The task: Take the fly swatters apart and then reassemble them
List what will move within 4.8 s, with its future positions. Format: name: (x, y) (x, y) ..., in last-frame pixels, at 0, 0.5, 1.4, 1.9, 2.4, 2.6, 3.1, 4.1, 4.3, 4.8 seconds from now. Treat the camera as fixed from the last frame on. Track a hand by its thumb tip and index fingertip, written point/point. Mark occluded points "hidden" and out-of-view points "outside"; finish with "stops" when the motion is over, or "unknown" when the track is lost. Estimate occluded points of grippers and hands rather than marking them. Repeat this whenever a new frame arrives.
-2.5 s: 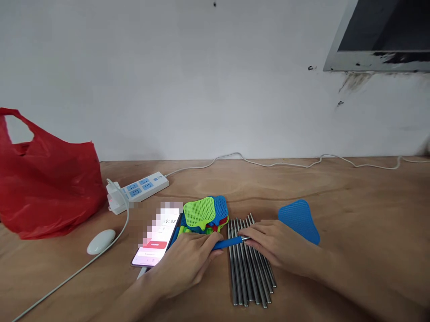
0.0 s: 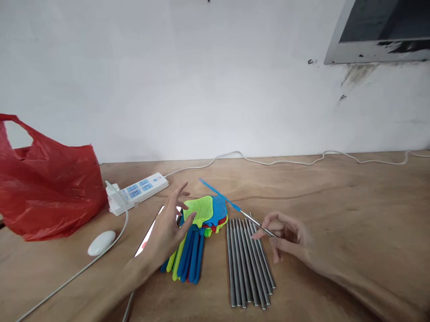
blue mesh swatter head: (215, 191) (212, 208) (221, 222) (180, 186) (225, 234) (227, 229) (208, 209) (208, 210) (209, 210) (205, 209)
telescopic metal rod: (271, 233) (268, 235) (276, 251) (284, 245) (281, 246) (281, 249) (287, 241) (277, 240) (276, 236) (249, 222)
left hand: (193, 210)/(187, 183) (202, 212)/(197, 218) (213, 227)/(210, 235) (170, 196)/(169, 202) (218, 222)/(214, 230) (214, 218)/(211, 207) (201, 210)/(198, 205) (193, 223)/(212, 218) (195, 225)/(211, 218) (210, 229)/(217, 230)
right hand: (266, 238)/(264, 232) (264, 240)/(254, 227) (254, 239)/(248, 243) (265, 230)/(259, 229) (248, 225)/(239, 228) (251, 228)/(238, 223) (265, 203)/(258, 216) (266, 199)/(259, 215) (270, 198)/(265, 212) (265, 208)/(259, 218)

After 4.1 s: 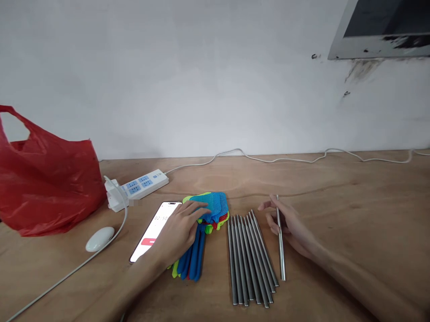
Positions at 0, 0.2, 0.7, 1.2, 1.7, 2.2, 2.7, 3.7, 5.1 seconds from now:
telescopic metal rod: (280, 237) (279, 233) (251, 219) (240, 225) (241, 237) (245, 245) (243, 248) (272, 250) (272, 250)
telescopic metal rod: (231, 261) (231, 261) (231, 261) (231, 261) (231, 261) (231, 261) (231, 261) (231, 261) (221, 247)
left hand: (194, 219)/(213, 214) (196, 221)/(212, 214) (211, 225)/(219, 226) (219, 231)/(217, 237) (209, 248)/(200, 259) (218, 256)/(208, 269) (218, 263)/(208, 276) (224, 254)/(231, 258) (214, 266)/(209, 273)
right hand: (269, 195)/(262, 211) (273, 194)/(267, 208) (268, 204)/(261, 214) (250, 220)/(245, 222) (268, 226)/(284, 244) (261, 244)/(275, 263) (267, 238)/(284, 261) (259, 215)/(257, 207) (260, 214)/(257, 217)

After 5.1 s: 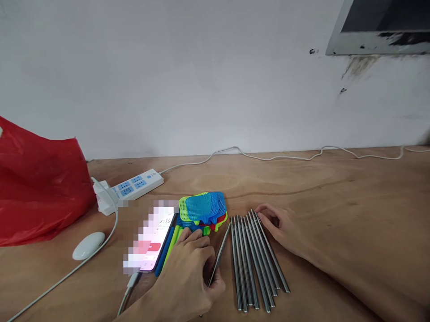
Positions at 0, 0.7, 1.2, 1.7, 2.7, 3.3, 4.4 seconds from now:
blue swatter handle: (190, 280) (190, 280) (190, 280) (194, 257) (220, 255) (211, 251) (213, 256)
telescopic metal rod: (220, 254) (243, 266) (267, 255) (271, 252) (255, 222) (251, 221) (246, 238)
left hand: (212, 271)/(207, 278) (237, 276)/(227, 288) (198, 220)/(185, 222) (199, 221)/(187, 233) (228, 258)/(222, 253) (220, 249)/(221, 250) (225, 254)/(222, 258)
right hand: (259, 214)/(256, 217) (260, 234)/(255, 241) (266, 206)/(264, 220) (266, 203)/(267, 217) (277, 197)/(269, 204) (280, 195)/(273, 202) (264, 228)/(252, 231)

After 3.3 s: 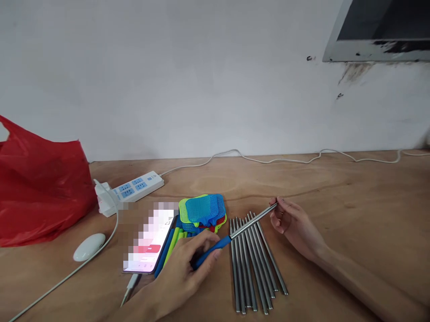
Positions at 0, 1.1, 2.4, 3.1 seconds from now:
blue mesh swatter head: (202, 208) (202, 208) (207, 221) (211, 222)
blue swatter handle: (211, 252) (212, 258) (314, 268) (316, 277)
telescopic metal rod: (250, 223) (245, 240) (282, 227) (276, 258)
left hand: (219, 250)/(220, 252) (224, 256)/(221, 260) (211, 237)/(204, 216) (218, 242)/(209, 214)
right hand: (279, 198)/(272, 205) (262, 230)/(251, 233) (266, 204)/(267, 219) (255, 240)/(249, 260)

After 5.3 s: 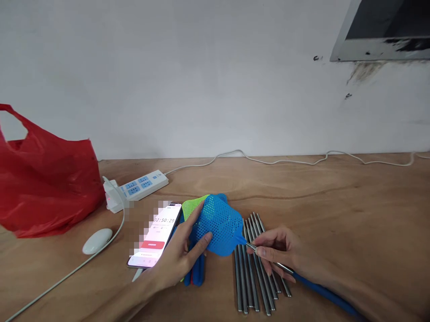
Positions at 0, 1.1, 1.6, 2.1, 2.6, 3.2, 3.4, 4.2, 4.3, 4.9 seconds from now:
blue mesh swatter head: hidden (294, 196) (281, 204) (287, 209) (282, 206) (287, 220) (288, 217) (288, 204) (288, 205) (279, 218)
blue swatter handle: (327, 294) (214, 252) (205, 240) (208, 252) hidden hidden hidden (197, 264) (198, 265) (214, 269)
telescopic metal rod: (277, 265) (242, 232) (235, 224) (235, 242) (238, 247) (233, 258) (234, 255) (234, 246) (235, 247) (236, 257)
right hand: (253, 249)/(247, 259) (265, 223)/(256, 220) (310, 187)/(305, 176) (257, 235)/(259, 240) (264, 231)/(265, 240) (248, 251)/(253, 256) (254, 242)/(260, 250) (271, 228)/(267, 230) (272, 229)/(269, 232) (260, 242)/(259, 251)

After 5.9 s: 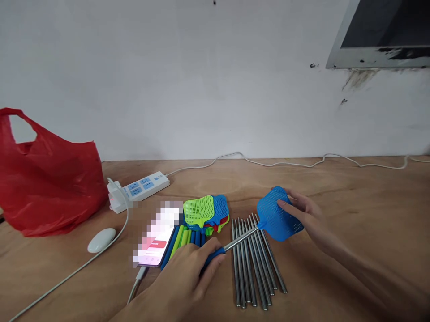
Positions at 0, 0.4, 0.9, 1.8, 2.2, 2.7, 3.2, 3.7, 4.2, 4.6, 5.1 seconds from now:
blue mesh swatter head: (279, 214) (270, 198) (254, 177) (273, 196) stops
blue swatter handle: (210, 259) (211, 250) (316, 253) (328, 270) hidden hidden hidden hidden hidden hidden hidden
telescopic metal rod: (237, 241) (235, 229) (285, 217) (300, 231) hidden hidden hidden hidden hidden hidden hidden
lime green swatter handle: (184, 240) (184, 240) (184, 240) (184, 240) (184, 240) (184, 240) (184, 240) (188, 258) (193, 267) (215, 253) (228, 259)
left hand: (221, 255)/(220, 263) (223, 245)/(221, 254) (222, 239)/(220, 249) (211, 235)/(211, 241) (201, 222)/(208, 217) (195, 223)/(203, 209) (190, 218)/(193, 217) (192, 222)/(194, 221) (197, 217)/(200, 222) (203, 227)/(209, 228) (218, 245)/(224, 240)
right hand: (277, 199)/(273, 193) (268, 210)/(259, 213) (265, 195)/(267, 205) (288, 212)/(290, 213) (263, 218)/(265, 216) (263, 228)/(271, 236) stops

